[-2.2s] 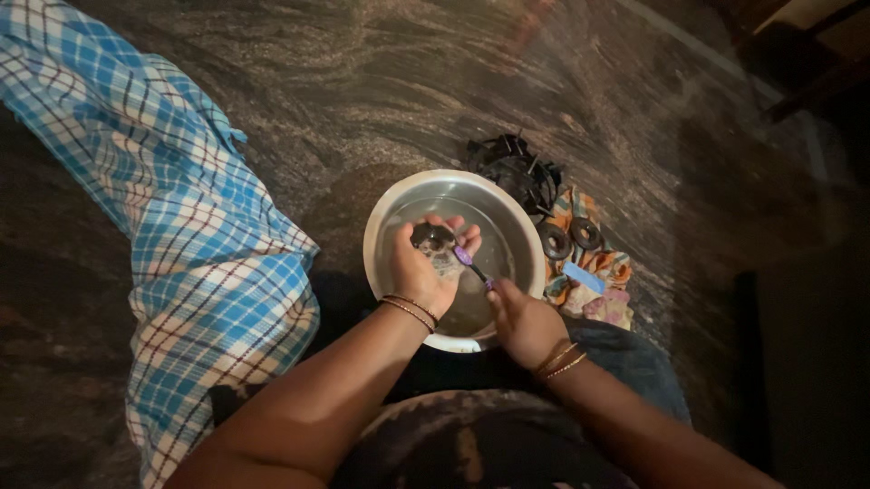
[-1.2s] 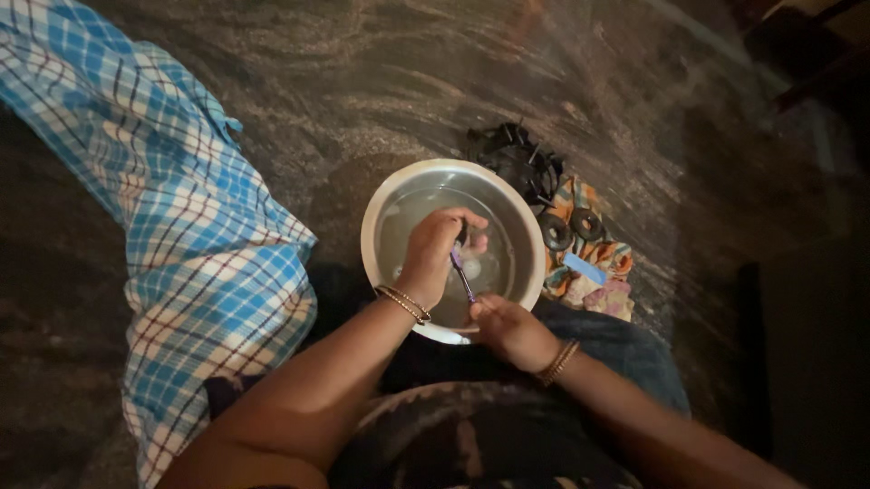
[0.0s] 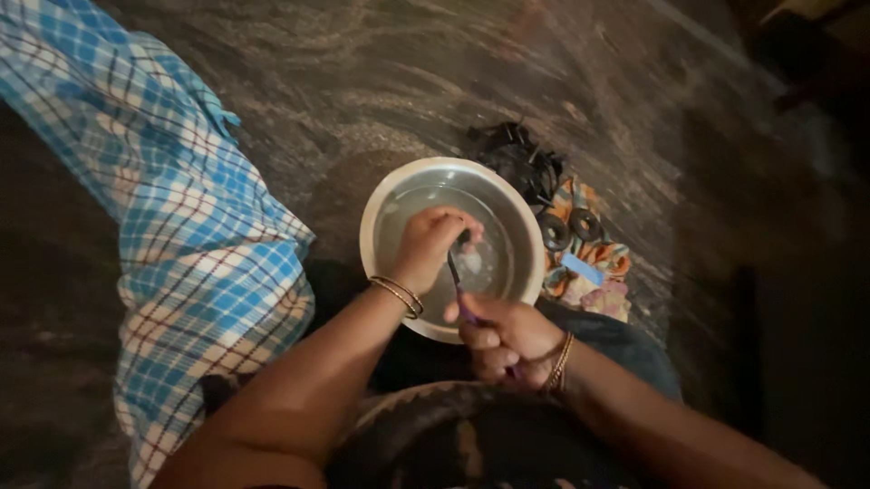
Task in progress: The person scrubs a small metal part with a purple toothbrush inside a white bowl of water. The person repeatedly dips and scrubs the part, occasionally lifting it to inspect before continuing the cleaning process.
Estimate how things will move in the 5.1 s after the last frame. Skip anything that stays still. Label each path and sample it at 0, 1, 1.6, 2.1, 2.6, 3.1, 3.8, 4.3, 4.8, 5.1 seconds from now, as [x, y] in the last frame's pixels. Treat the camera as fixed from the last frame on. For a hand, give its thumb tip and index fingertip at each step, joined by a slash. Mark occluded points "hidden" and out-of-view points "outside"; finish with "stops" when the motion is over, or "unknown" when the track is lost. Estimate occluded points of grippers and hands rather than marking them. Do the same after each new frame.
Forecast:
small round metal burner part: [461, 240] [456, 238] [432, 224] [463, 237] [447, 226] [454, 234] [444, 222] [455, 231] stops
purple toothbrush: [462, 302] [508, 261] [489, 266] [491, 247] [484, 266] [481, 266] [479, 271] [489, 257] stops
left hand: [464, 216]/[477, 225] [465, 211]/[468, 222] [410, 185]/[432, 195] [452, 205]/[462, 205] [437, 196]/[448, 193] [452, 203]/[464, 210] [434, 196]/[444, 194] [445, 199]/[456, 194] [447, 201]/[458, 200] [449, 201]/[458, 201]
right hand: [473, 318]/[455, 312] [517, 283]/[509, 269] [496, 281]/[483, 295] [492, 267]/[484, 284] [488, 276]/[484, 296] [487, 277]/[485, 296] [484, 279]/[483, 292] [491, 273]/[487, 285] [492, 272]/[493, 286] [490, 271]/[484, 285]

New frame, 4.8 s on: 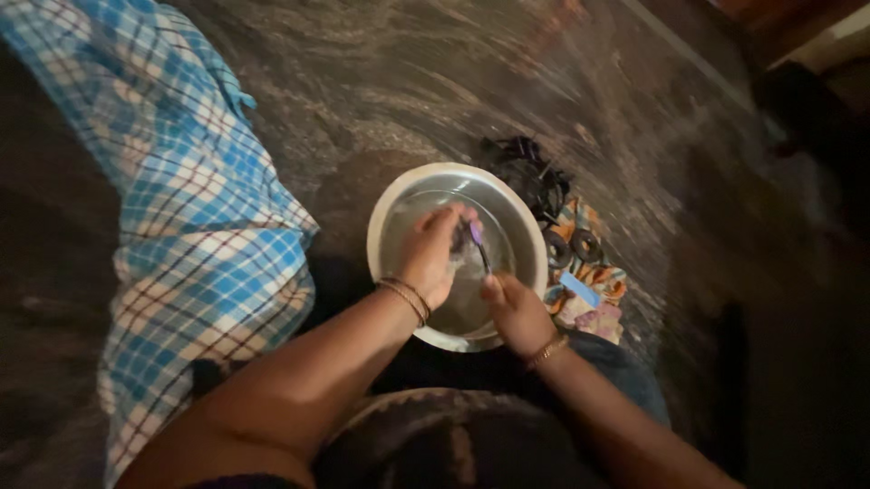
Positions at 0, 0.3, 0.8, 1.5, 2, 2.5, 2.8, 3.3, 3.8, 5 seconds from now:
small round metal burner part: [459, 236] [457, 239] [450, 236] [456, 211] [471, 222] [446, 203] [460, 219] [471, 231] [443, 227] [445, 243]
purple toothbrush: [488, 272] [485, 272] [472, 270] [469, 255] [478, 243] [470, 259] [484, 250] [490, 246] [478, 248] [504, 279]
left hand: [452, 209]/[463, 209] [454, 210]/[463, 210] [448, 208]/[455, 210] [453, 179]/[458, 179] [460, 192]/[460, 192] [433, 175]/[440, 173] [452, 186]/[460, 192] [467, 199]/[471, 203] [443, 198]/[439, 198] [436, 218]/[462, 203]
right hand: [489, 285]/[487, 298] [487, 283]/[479, 297] [470, 284]/[462, 289] [473, 265]/[465, 281] [472, 264]/[464, 281] [473, 273]/[465, 290] [481, 265]/[471, 284] [489, 260]/[480, 279] [480, 260]/[471, 274] [506, 290]/[498, 289]

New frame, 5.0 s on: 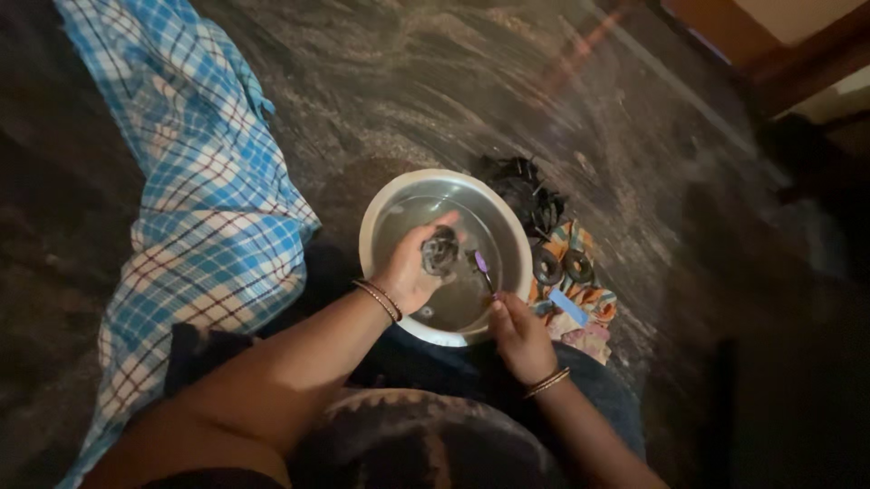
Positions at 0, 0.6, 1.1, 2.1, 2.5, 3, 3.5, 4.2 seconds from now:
small round metal burner part: [439, 251] [466, 251] [457, 257] [455, 244] [459, 256] [454, 247] [446, 252] [444, 257]
purple toothbrush: [493, 291] [499, 280] [506, 262] [478, 296] [504, 277] [467, 303] [475, 291] [465, 287]
left hand: [432, 226]/[458, 215] [474, 230]/[480, 238] [464, 232]/[471, 242] [448, 211]/[482, 214] [466, 231]/[474, 243] [454, 216]/[472, 230] [441, 216]/[458, 233] [423, 210]/[449, 242]
right hand: [494, 301]/[487, 301] [501, 294]/[498, 283] [513, 297]/[513, 286] [487, 300]/[469, 297] [524, 311]/[509, 274] [477, 316]/[458, 319] [478, 303]/[480, 304] [468, 305]/[470, 309]

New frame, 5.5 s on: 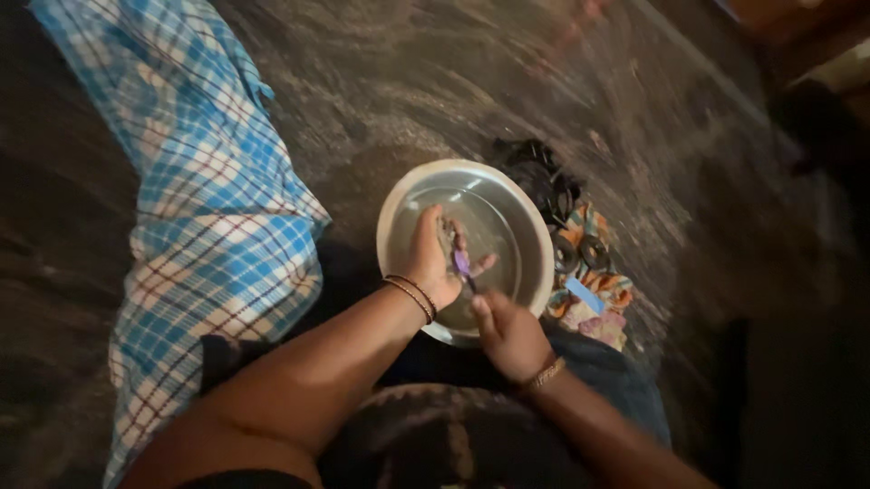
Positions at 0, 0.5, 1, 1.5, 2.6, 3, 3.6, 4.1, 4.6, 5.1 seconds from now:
small round metal burner part: [449, 244] [457, 253] [451, 243] [454, 249] [458, 252] [459, 257] [467, 259] [467, 261] stops
purple toothbrush: [476, 292] [470, 281] [478, 295] [477, 287] [473, 285] [478, 282] [490, 273] [500, 273] [500, 275] [498, 281]
left hand: [438, 205]/[453, 229] [447, 214]/[463, 240] [443, 210]/[460, 234] [443, 210]/[454, 230] [449, 212]/[464, 235] [451, 215]/[462, 237] [463, 218]/[469, 235] [468, 231]/[476, 254] [471, 233]/[481, 259] [471, 231]/[471, 254]
right hand: [475, 298]/[477, 302] [475, 294]/[477, 300] [476, 300]/[478, 308] [476, 298]/[479, 309] [477, 299]/[475, 290] [479, 296]/[481, 299] [490, 285]/[492, 298] [497, 286]/[500, 296] [496, 287]/[500, 302] [496, 294]/[498, 299]

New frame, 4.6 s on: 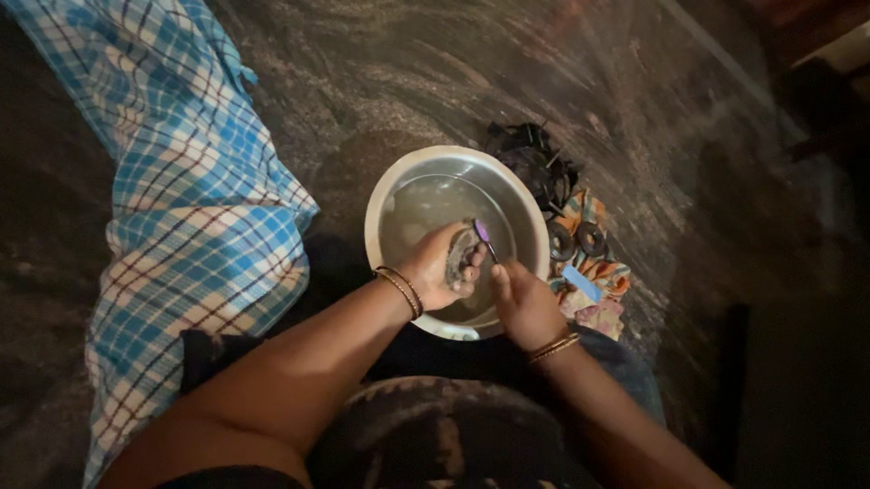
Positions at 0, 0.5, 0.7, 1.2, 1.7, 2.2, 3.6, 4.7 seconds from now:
purple toothbrush: [496, 264] [494, 269] [493, 270] [490, 277] [484, 284] [485, 281] [483, 281] [501, 265]
left hand: [467, 222]/[476, 248] [467, 219]/[467, 243] [465, 218]/[470, 236] [467, 215]/[472, 241] [471, 215]/[478, 244] [468, 219]/[481, 246] [472, 222]/[489, 252] [458, 212]/[494, 237]

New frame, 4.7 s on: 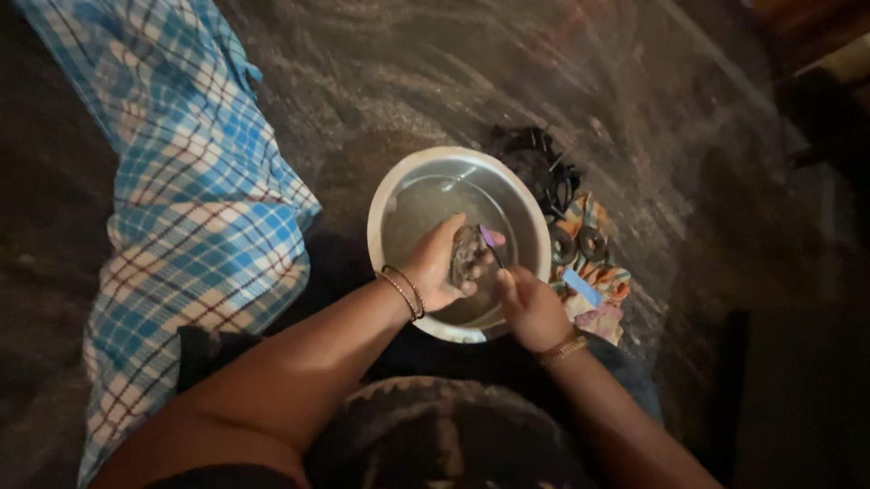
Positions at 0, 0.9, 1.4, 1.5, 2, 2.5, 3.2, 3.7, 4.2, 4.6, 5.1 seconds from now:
small round metal burner part: [465, 254] [460, 223] [456, 236] [452, 232] [457, 247] [457, 247] [461, 251] [461, 249] [451, 240] [458, 234] [455, 228]
purple toothbrush: [502, 268] [483, 284] [474, 280] [479, 288] [477, 270] [476, 267] [478, 269] [481, 266] [478, 279] [482, 268] [476, 282]
left hand: [460, 214]/[495, 240] [446, 178]/[468, 207] [443, 186]/[462, 220] [437, 182]/[459, 219] [444, 187]/[460, 222] [437, 188]/[455, 220] [442, 191]/[463, 233] [435, 200]/[461, 221] [426, 185]/[457, 219] [447, 193]/[470, 196] [445, 195]/[465, 191]
right hand: [499, 275]/[503, 289] [483, 287]/[483, 305] [481, 286]/[479, 310] [480, 288]/[477, 312] [484, 283]/[479, 307] [483, 279]/[478, 307] [483, 280]/[479, 309] [488, 281]/[480, 310] [483, 284]/[479, 314] [489, 276]/[479, 300] [480, 285]/[480, 310]

